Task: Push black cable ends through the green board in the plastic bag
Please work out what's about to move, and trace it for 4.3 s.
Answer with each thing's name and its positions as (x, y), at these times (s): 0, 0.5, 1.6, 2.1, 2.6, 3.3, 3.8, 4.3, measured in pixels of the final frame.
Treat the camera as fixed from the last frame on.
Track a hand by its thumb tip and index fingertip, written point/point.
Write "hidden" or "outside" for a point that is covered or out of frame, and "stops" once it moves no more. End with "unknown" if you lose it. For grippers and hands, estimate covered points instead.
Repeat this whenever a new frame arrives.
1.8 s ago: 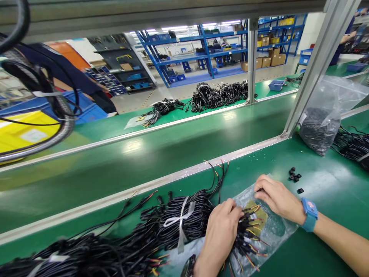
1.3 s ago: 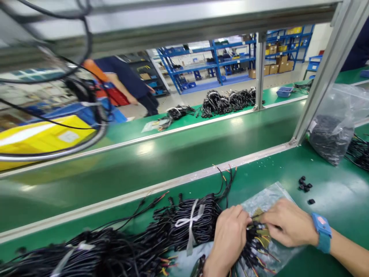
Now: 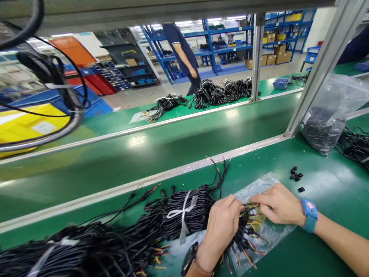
black cable with stripped wire end: (248, 205) (247, 203) (246, 204) (247, 204) (247, 203) (246, 205) (247, 205) (247, 197)
right hand: (262, 203)/(252, 204) (262, 206)/(257, 210) (260, 208)/(253, 207) (259, 205)/(251, 205) (259, 202)/(253, 200) (260, 192)/(253, 190) (260, 188)/(252, 183) (257, 186)/(254, 184)

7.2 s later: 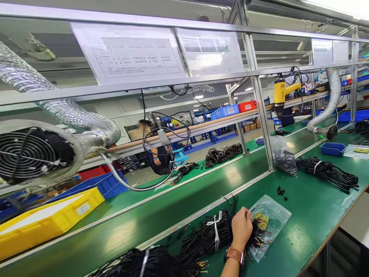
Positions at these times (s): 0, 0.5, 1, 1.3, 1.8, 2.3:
left hand: (248, 213)/(250, 217) (250, 212)/(252, 216) (250, 212)/(252, 216) (251, 213)/(252, 214) (257, 213)/(256, 210) (253, 208)/(255, 210)

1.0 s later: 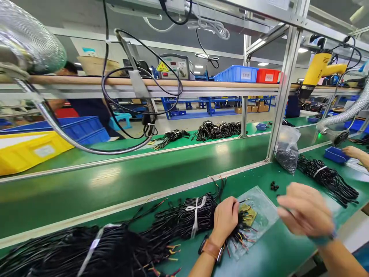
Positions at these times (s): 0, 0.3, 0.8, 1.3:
small black plastic grommet: hidden hidden (247, 187) (245, 194)
left hand: (236, 205)/(238, 209) (238, 206)/(239, 207) (245, 209)/(244, 205) (243, 204)/(245, 206)

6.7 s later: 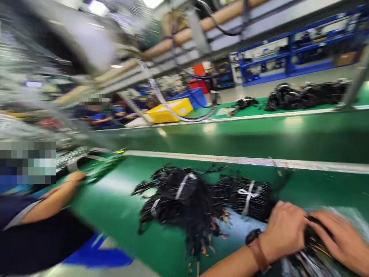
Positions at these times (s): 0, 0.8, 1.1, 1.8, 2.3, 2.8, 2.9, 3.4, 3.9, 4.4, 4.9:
black cable with stripped wire end: hidden hidden hidden hidden hidden hidden hidden (297, 207) (304, 217) (309, 221) (308, 220)
left hand: (305, 225)/(305, 227) (299, 210)/(301, 224) (300, 209)/(303, 220) (298, 210)/(302, 222) (302, 216)/(308, 219) (291, 204)/(286, 206) (289, 202)/(285, 204) (294, 204)/(298, 208) (298, 216)/(305, 216) (302, 219)/(303, 226) (299, 216)/(299, 222)
right hand: (312, 226)/(305, 222) (305, 217)/(307, 223) (306, 218)/(305, 213) (307, 216)/(305, 217) (345, 198)/(351, 198) outside outside (345, 201)/(338, 198) (328, 207)/(324, 207) (327, 206)/(323, 206) (334, 202)/(325, 198)

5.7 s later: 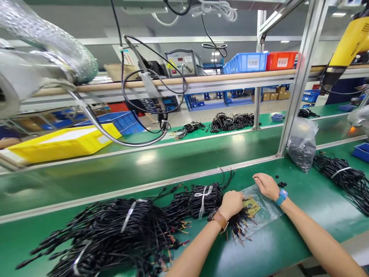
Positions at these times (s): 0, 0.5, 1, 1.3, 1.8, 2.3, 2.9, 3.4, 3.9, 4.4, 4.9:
black cable with stripped wire end: (246, 199) (245, 199) (244, 203) (244, 206) (246, 204) (246, 202) (239, 192) (238, 197) (242, 196) stops
small black plastic grommet: hidden hidden hidden hidden hidden hidden (250, 182) (248, 187) (246, 192) stops
left hand: (245, 200)/(239, 200) (242, 197)/(239, 201) (240, 200)/(238, 203) (237, 205)/(239, 205) (239, 204)/(239, 209) (241, 201)/(240, 207) (241, 196)/(241, 190) (240, 196)/(243, 200) (243, 197)/(245, 201) stops
right hand: (256, 179)/(253, 179) (258, 176)/(256, 178) (253, 184)/(250, 185) (250, 188)/(248, 190) (252, 187)/(250, 188) (251, 189)/(248, 190) (251, 182)/(246, 182) (248, 187)/(248, 189) (247, 190)/(246, 193) (246, 192)/(246, 194) (245, 194)/(246, 195)

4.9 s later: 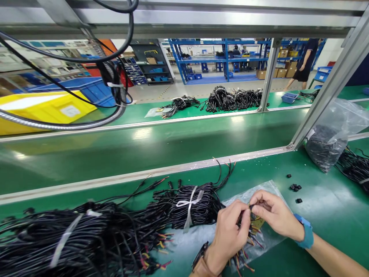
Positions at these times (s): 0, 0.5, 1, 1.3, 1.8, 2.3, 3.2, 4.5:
small black plastic grommet: (251, 207) (254, 200) (249, 204) (250, 200) (247, 205) (246, 204) (248, 204) (248, 207)
left hand: (248, 210)/(249, 218) (244, 207)/(246, 206) (244, 206)/(248, 209) (242, 206)/(244, 208) (240, 206)/(243, 212) (240, 205)/(242, 211) (244, 210)/(245, 216) (240, 210)/(242, 219)
right hand: (252, 209)/(252, 208) (255, 202)/(253, 201) (250, 205)/(247, 206) (251, 201)/(249, 200) (251, 206)/(249, 209) (249, 206)/(248, 208) (248, 207)/(252, 216) (249, 211)/(252, 215)

